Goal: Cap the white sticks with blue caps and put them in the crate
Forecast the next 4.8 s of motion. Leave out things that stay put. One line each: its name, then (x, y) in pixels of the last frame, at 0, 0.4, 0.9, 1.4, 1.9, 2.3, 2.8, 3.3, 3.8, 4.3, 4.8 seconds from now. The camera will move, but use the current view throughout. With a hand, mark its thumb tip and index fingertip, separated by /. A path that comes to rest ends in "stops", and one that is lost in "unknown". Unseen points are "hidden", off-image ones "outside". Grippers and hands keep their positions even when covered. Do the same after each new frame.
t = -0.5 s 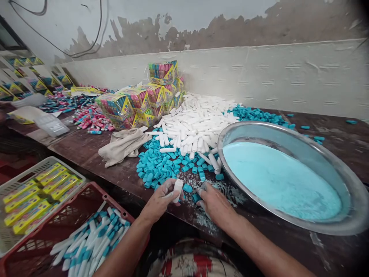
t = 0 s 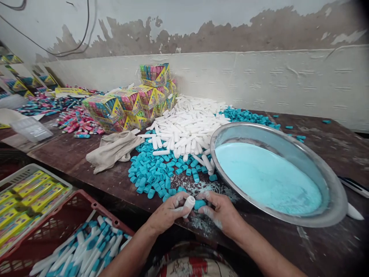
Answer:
white stick: (189, 205) (196, 217) (202, 221) (204, 219) (206, 222) (157, 227) hidden hidden hidden hidden hidden
blue cap: (199, 205) (208, 216) (212, 220) (211, 218) (211, 221) (167, 222) hidden hidden hidden hidden hidden
white stick: hidden hidden hidden hidden hidden hidden hidden hidden (202, 202) (248, 177) (231, 172)
left hand: (192, 207)/(194, 204) (198, 221)/(198, 222) (200, 224)/(198, 219) (200, 223)/(200, 218) (202, 227)/(202, 230) (161, 232)/(157, 232) (151, 185)/(153, 179) (180, 155)/(179, 152) (211, 208)/(211, 209) (233, 171)/(226, 174) (234, 171)/(225, 176)
right hand: (203, 208)/(199, 205) (214, 217)/(209, 220) (212, 223)/(215, 220) (210, 220)/(213, 222) (225, 228)/(211, 219) (211, 218)/(200, 201) (210, 212)/(202, 201) (212, 213)/(206, 203) (215, 210)/(204, 196) (259, 177)/(252, 177) (240, 178)/(234, 178)

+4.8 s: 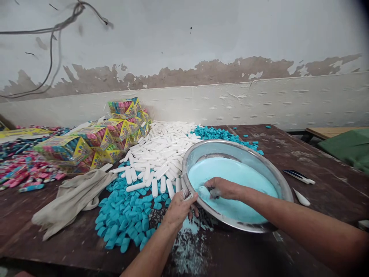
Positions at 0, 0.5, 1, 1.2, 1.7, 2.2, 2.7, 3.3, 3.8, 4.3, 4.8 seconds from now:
white stick: (204, 192) (203, 189) (204, 190) (205, 190) (226, 189) (227, 188) (200, 179) (129, 239) (146, 251) (171, 265) (184, 261)
blue cap: hidden hidden hidden hidden hidden hidden hidden hidden (172, 239) (183, 258) (189, 260)
left hand: (201, 193)/(196, 198) (201, 193)/(196, 199) (201, 193)/(196, 199) (199, 193)/(195, 200) (221, 193)/(220, 189) (220, 191)/(227, 190) (205, 186)/(204, 184) (134, 235)/(137, 236) (147, 261)/(151, 257) (173, 273)/outside (178, 269)/(178, 265)
right hand: (212, 195)/(208, 197) (215, 198)/(210, 201) (218, 194)/(216, 198) (215, 196)/(210, 197) (233, 194)/(229, 196) (244, 197)/(224, 185) (240, 195)/(231, 185) (164, 231)/(164, 232) (171, 243)/(170, 236) (182, 262)/(187, 260) (193, 266)/(196, 269)

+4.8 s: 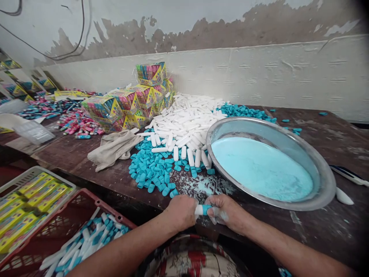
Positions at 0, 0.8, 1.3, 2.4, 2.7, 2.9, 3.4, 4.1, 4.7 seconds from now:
white stick: (199, 210) (122, 227) hidden hidden hidden hidden hidden hidden hidden
blue cap: (206, 209) (133, 221) hidden hidden hidden hidden hidden hidden hidden
white stick: (191, 157) (191, 157) (191, 157) (249, 172) (238, 172) hidden hidden hidden (244, 167)
left hand: (194, 214)/(194, 211) (126, 236)/(124, 233) (184, 168)/(184, 164) (224, 165)/(219, 167) (229, 164)/(223, 167) (228, 164)/(222, 168) (227, 164)/(221, 168) (228, 164)/(221, 168) (243, 169)/(243, 162)
right hand: (209, 214)/(212, 217) (202, 208)/(197, 200) (197, 199)/(192, 193) (262, 175)/(255, 173) (250, 170)/(246, 173) (237, 172)/(231, 173) (243, 171)/(242, 176) (240, 172)/(237, 174) (257, 173)/(254, 173)

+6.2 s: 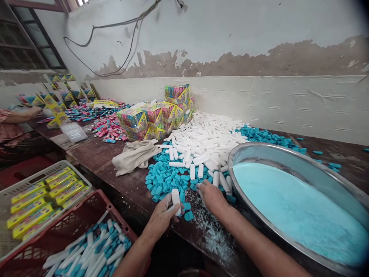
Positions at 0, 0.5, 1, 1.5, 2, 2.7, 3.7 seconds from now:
white stick: (176, 202) (170, 204) (172, 205) (196, 226) (209, 242) (219, 248) hidden
blue cap: hidden hidden hidden (204, 214) (221, 239) (231, 249) hidden
left hand: (181, 204)/(182, 204) (176, 206)/(177, 206) (177, 208)/(178, 208) (200, 236)/(201, 233) (216, 256)/(208, 249) (214, 253)/(213, 248) (192, 175)/(190, 169)
right hand: (199, 191)/(198, 192) (198, 196)/(195, 192) (194, 183)/(188, 180) (205, 210)/(208, 209) (219, 241)/(224, 247) (228, 253)/(238, 265) (223, 243)/(216, 231)

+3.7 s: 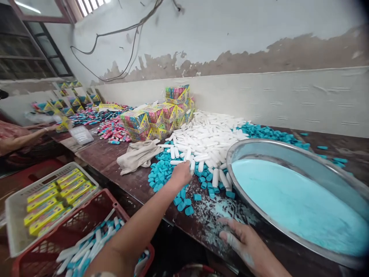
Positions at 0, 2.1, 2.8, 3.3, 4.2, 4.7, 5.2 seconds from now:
white stick: (192, 167) hidden hidden (265, 189) (264, 189) (179, 190) (168, 200)
left hand: (192, 172)/(189, 166) (253, 190)/(245, 193) (253, 190)/(244, 194) (252, 188)/(244, 182) (275, 196)/(280, 193) (183, 187)/(183, 189) (170, 196)/(172, 199)
right hand: (220, 232)/(214, 223) (269, 198)/(267, 203) (264, 199)/(262, 203) (277, 198)/(272, 198) (314, 216)/(296, 201) (212, 218)/(203, 219) (196, 209)/(189, 208)

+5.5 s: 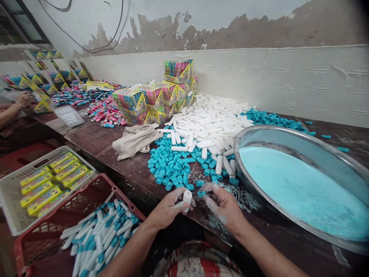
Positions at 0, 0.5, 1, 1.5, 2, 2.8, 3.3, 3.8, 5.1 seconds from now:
white stick: (187, 201) (204, 208) (212, 221) (212, 217) (187, 201) (183, 202) (179, 196) stops
blue cap: (202, 194) (215, 204) (224, 219) (221, 216) (195, 197) (190, 196) (185, 190) stops
blue cap: hidden hidden hidden hidden hidden (200, 194) (192, 187) (192, 187) hidden
left hand: (191, 202)/(193, 202) (209, 214)/(208, 218) (218, 229)/(211, 229) (214, 223)/(214, 224) (197, 204)/(190, 207) (195, 204)/(190, 207) (185, 196)/(184, 200) (188, 199)/(186, 203) (186, 198)/(185, 200)
right hand: (205, 197)/(202, 193) (216, 207)/(215, 204) (222, 222)/(226, 224) (229, 224)/(226, 222) (235, 186)/(229, 182) (210, 194)/(206, 190) (215, 182)/(208, 177) (209, 192)/(208, 189) (211, 178)/(202, 176)

